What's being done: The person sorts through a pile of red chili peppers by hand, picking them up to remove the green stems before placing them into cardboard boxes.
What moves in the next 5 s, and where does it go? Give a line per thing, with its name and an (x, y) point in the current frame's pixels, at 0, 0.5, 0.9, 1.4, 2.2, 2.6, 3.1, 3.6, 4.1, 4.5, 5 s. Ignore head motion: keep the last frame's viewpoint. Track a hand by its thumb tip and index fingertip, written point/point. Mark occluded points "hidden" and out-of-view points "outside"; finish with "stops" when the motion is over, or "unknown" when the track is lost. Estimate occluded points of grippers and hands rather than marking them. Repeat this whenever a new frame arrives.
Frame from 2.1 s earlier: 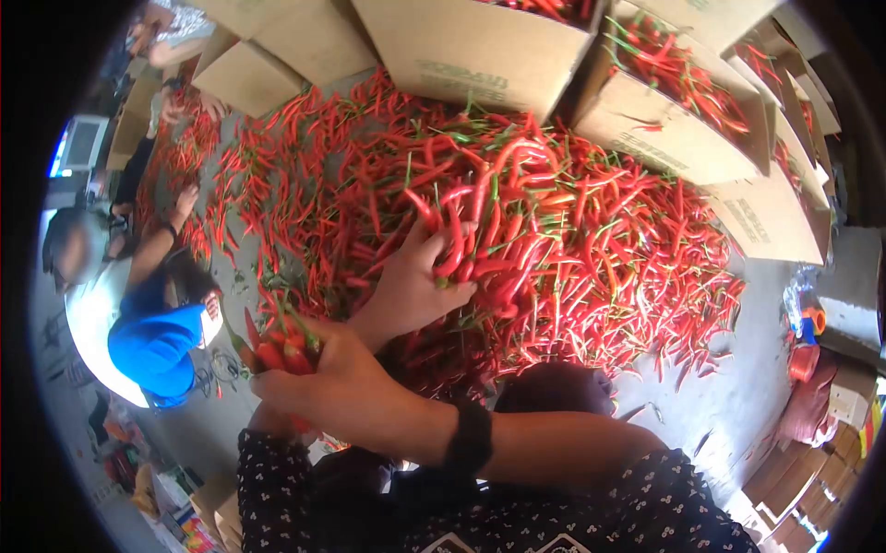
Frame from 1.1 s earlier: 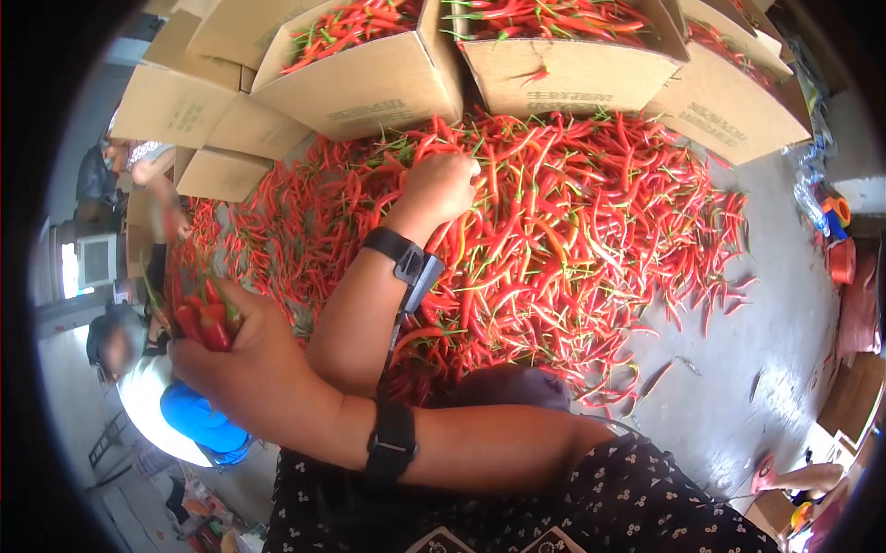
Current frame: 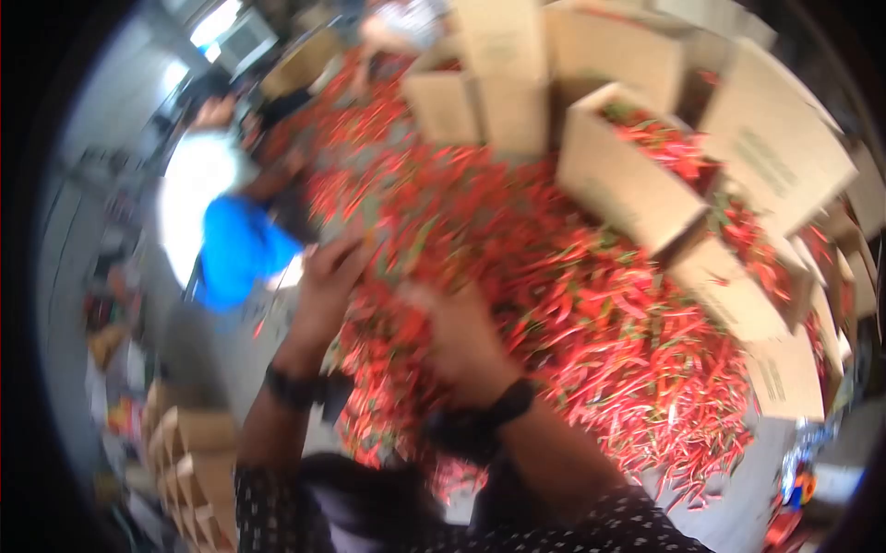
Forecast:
bunch of red chili peppers: (422, 283) (419, 332) (436, 344) (395, 375) (445, 364) (420, 376) (414, 385) (415, 383) (408, 372) (441, 355) (425, 352)
handful of red chili peppers: hidden hidden hidden hidden (362, 471) (364, 470) (357, 428) (349, 400) (358, 398) (355, 385) (439, 314)
left hand: (367, 250)/(369, 260) (355, 313)/(369, 286) (354, 375)/(356, 371) (348, 354)/(356, 350) (349, 482)/(341, 472) (366, 476)/(363, 475) (371, 449)/(366, 437) (365, 400)/(340, 383) (377, 414)/(360, 390) (358, 404)/(347, 381) (410, 315)/(417, 286)
right hand: (404, 285)/(403, 262) (401, 309)/(405, 307) (424, 316)/(428, 315) (383, 358)/(388, 357) (432, 343)/(436, 333) (412, 361)/(411, 351) (405, 363)/(407, 356) (405, 364)/(411, 355) (402, 352)/(403, 345) (434, 332)/(436, 325) (418, 322)/(424, 319)

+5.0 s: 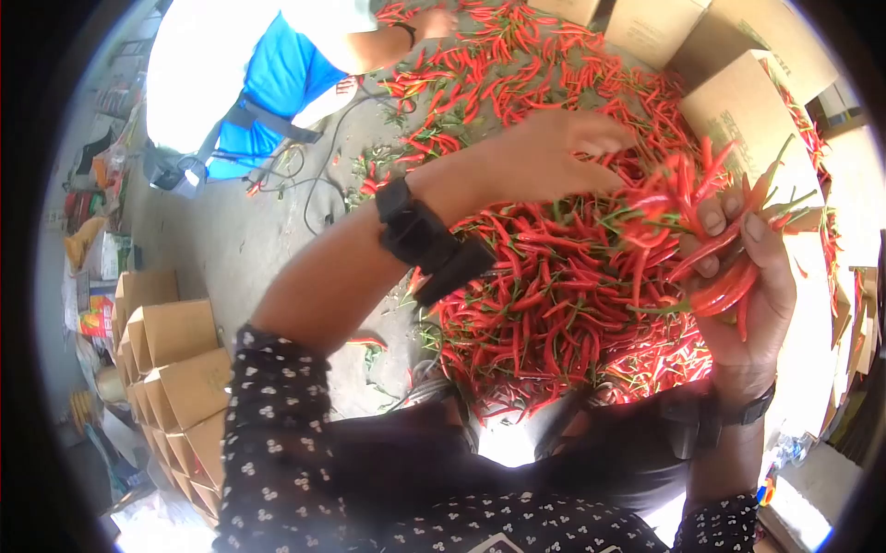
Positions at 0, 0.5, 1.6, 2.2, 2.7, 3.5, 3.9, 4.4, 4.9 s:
bunch of red chili peppers: (728, 257) (675, 264) (619, 265) (634, 247) (660, 251) (736, 263) (700, 250) (650, 265) (619, 263)
small red chili pepper: hidden hidden hidden hidden hidden hidden hidden (484, 158) (580, 227)
left hand: (618, 181)/(619, 143) (513, 208)/(510, 199) (557, 165)/(556, 164) (457, 272)/(488, 200) (468, 268)/(479, 206) (613, 385)/(659, 342) (461, 177)/(463, 175) (480, 168)/(486, 166) (592, 204)/(584, 211)
right hand: (753, 210)/(732, 204) (672, 237)/(661, 231) (601, 242)/(598, 241) (622, 220)/(618, 219) (654, 218)/(648, 217) (750, 225)/(734, 219) (702, 215)/(687, 214) (642, 234)/(635, 231) (609, 238)/(596, 222)

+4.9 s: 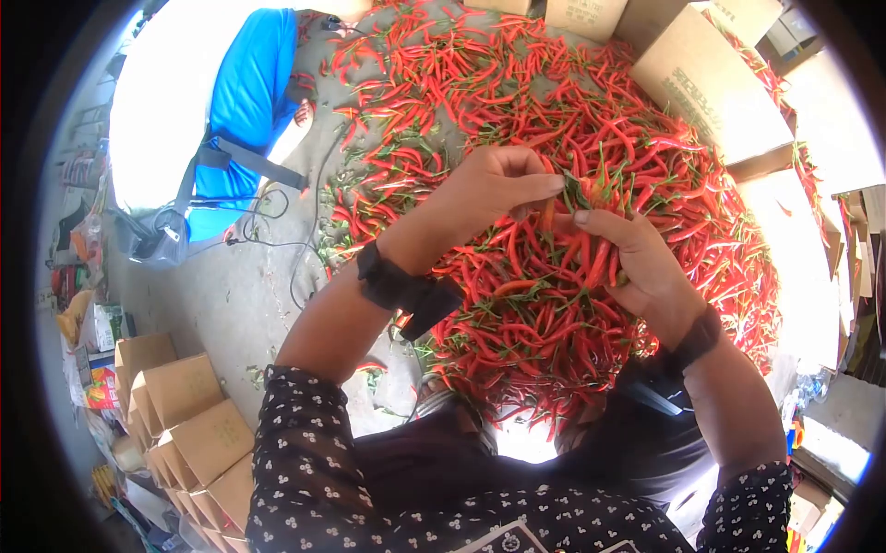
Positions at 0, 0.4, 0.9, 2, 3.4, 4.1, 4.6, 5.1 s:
bunch of red chili peppers: (595, 238) (580, 257) (625, 284) (684, 254) (643, 225) (643, 227) (636, 232) (655, 238)
left hand: (555, 184)/(550, 193) (532, 194)/(532, 200) (419, 202)/(431, 152) (516, 295)/(515, 284) (396, 297)/(381, 286) (339, 286)/(326, 284) (365, 254)/(362, 237) (419, 306)/(427, 276)
right hand: (580, 215)/(564, 201) (564, 238)/(554, 228) (620, 275)/(609, 261) (691, 219)/(670, 200) (652, 189)/(638, 171) (646, 193)/(631, 173) (645, 202)/(616, 188) (658, 209)/(645, 188)

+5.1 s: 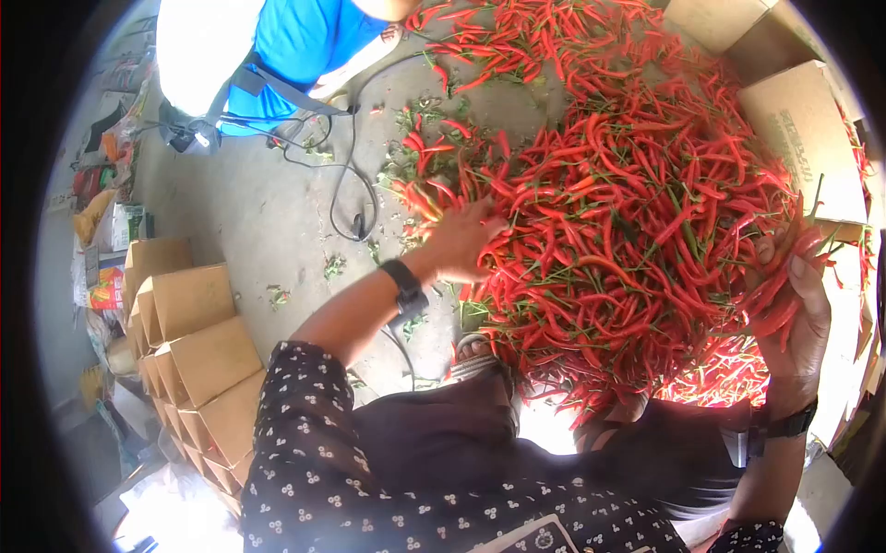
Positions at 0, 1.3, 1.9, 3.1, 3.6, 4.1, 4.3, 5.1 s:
bunch of red chili peppers: (781, 281) (785, 277) (844, 313) (835, 313) (826, 309) (816, 312) (810, 296) (806, 293)
large handful of red chili peppers: hidden (544, 199) (603, 239) hidden hidden hidden hidden hidden
handful of red chili peppers: hidden hidden hidden (422, 330) (422, 330) (422, 330) (422, 330) (433, 308)
left hand: (488, 262)/(506, 232) (526, 219)/(563, 205) (581, 292)/(605, 206) (528, 194)/(514, 198) (504, 197)/(493, 200) (268, 239)/(260, 221) (415, 324)/(396, 324) (444, 318)/(433, 312)
right hand: (795, 258)/(782, 230) (800, 248)/(779, 222) (871, 295)/(853, 252) (855, 293)/(835, 249) (849, 289)/(830, 246) (845, 293)/(849, 258) (831, 272)/(838, 241) (827, 271)/(806, 227)

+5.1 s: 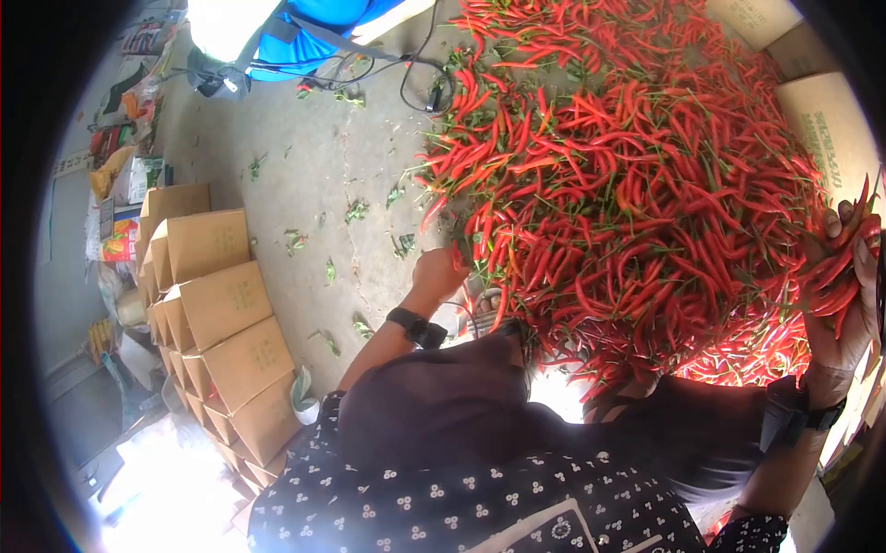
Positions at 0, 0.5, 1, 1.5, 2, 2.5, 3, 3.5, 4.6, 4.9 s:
bunch of red chili peppers: (839, 268) (839, 270) (838, 271) (835, 267) (820, 256) (827, 261) (835, 312) (806, 282) (669, 243) (679, 238)
handful of red chili peppers: (455, 259) (461, 301) (456, 163) (465, 170) (467, 155) (444, 147) hidden hidden hidden hidden
red chili pepper with green stem: hidden hidden hidden hidden hidden hidden hidden (440, 159) (627, 207) (621, 207)
left hand: (466, 270)/(454, 264) (465, 309)/(460, 307) (455, 176)/(450, 162) (455, 190)/(464, 158) (453, 172)/(465, 140) (468, 166)/(468, 151) (502, 166)/(495, 160) (427, 153)/(431, 150) (626, 159)/(660, 184) (623, 172)/(650, 187)
right hand: (858, 247)/(839, 203) (863, 247)/(846, 202) (860, 243)/(846, 209) (854, 254)/(838, 213) (835, 233)/(820, 203) (847, 240)/(830, 205) (850, 286)/(833, 239) (824, 269)/(803, 224) (659, 217)/(647, 203) (676, 203)/(660, 192)

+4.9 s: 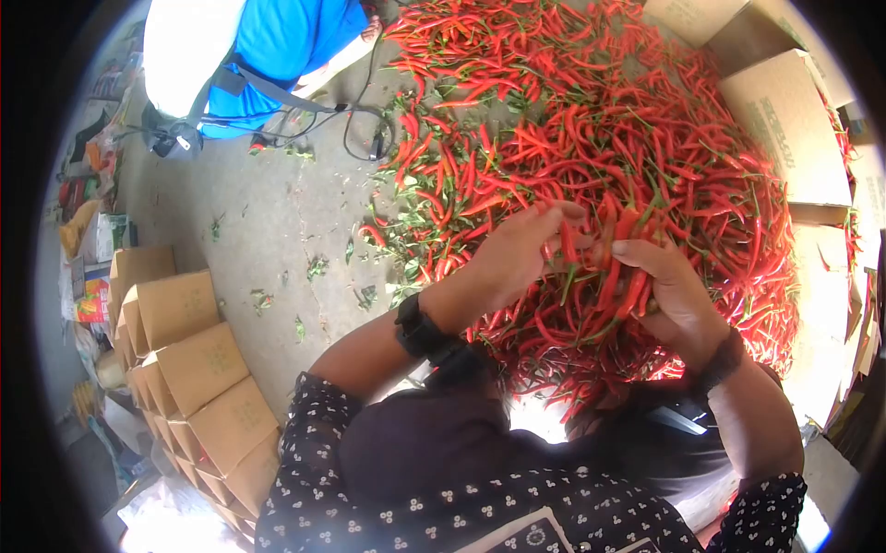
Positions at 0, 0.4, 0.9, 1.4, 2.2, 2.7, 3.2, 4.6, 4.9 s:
bunch of red chili peppers: (626, 270) (652, 266) (652, 270) (635, 270) (646, 269) (624, 281) (649, 268) (694, 270) (689, 266)
left hand: (566, 210)/(596, 218) (440, 202)/(437, 193) (425, 213)/(422, 190) (515, 221)/(534, 209) (499, 222)/(501, 210) (604, 289)/(598, 279) (378, 228)/(365, 240) (433, 275)/(427, 257) (508, 320)/(478, 259)
right hand: (620, 238)/(603, 227) (646, 241)/(631, 233) (645, 248)/(632, 232) (626, 247)/(614, 234) (641, 253)/(627, 241) (610, 268)/(603, 248) (635, 251)/(631, 240) (687, 255)/(676, 242) (681, 249)/(670, 239)

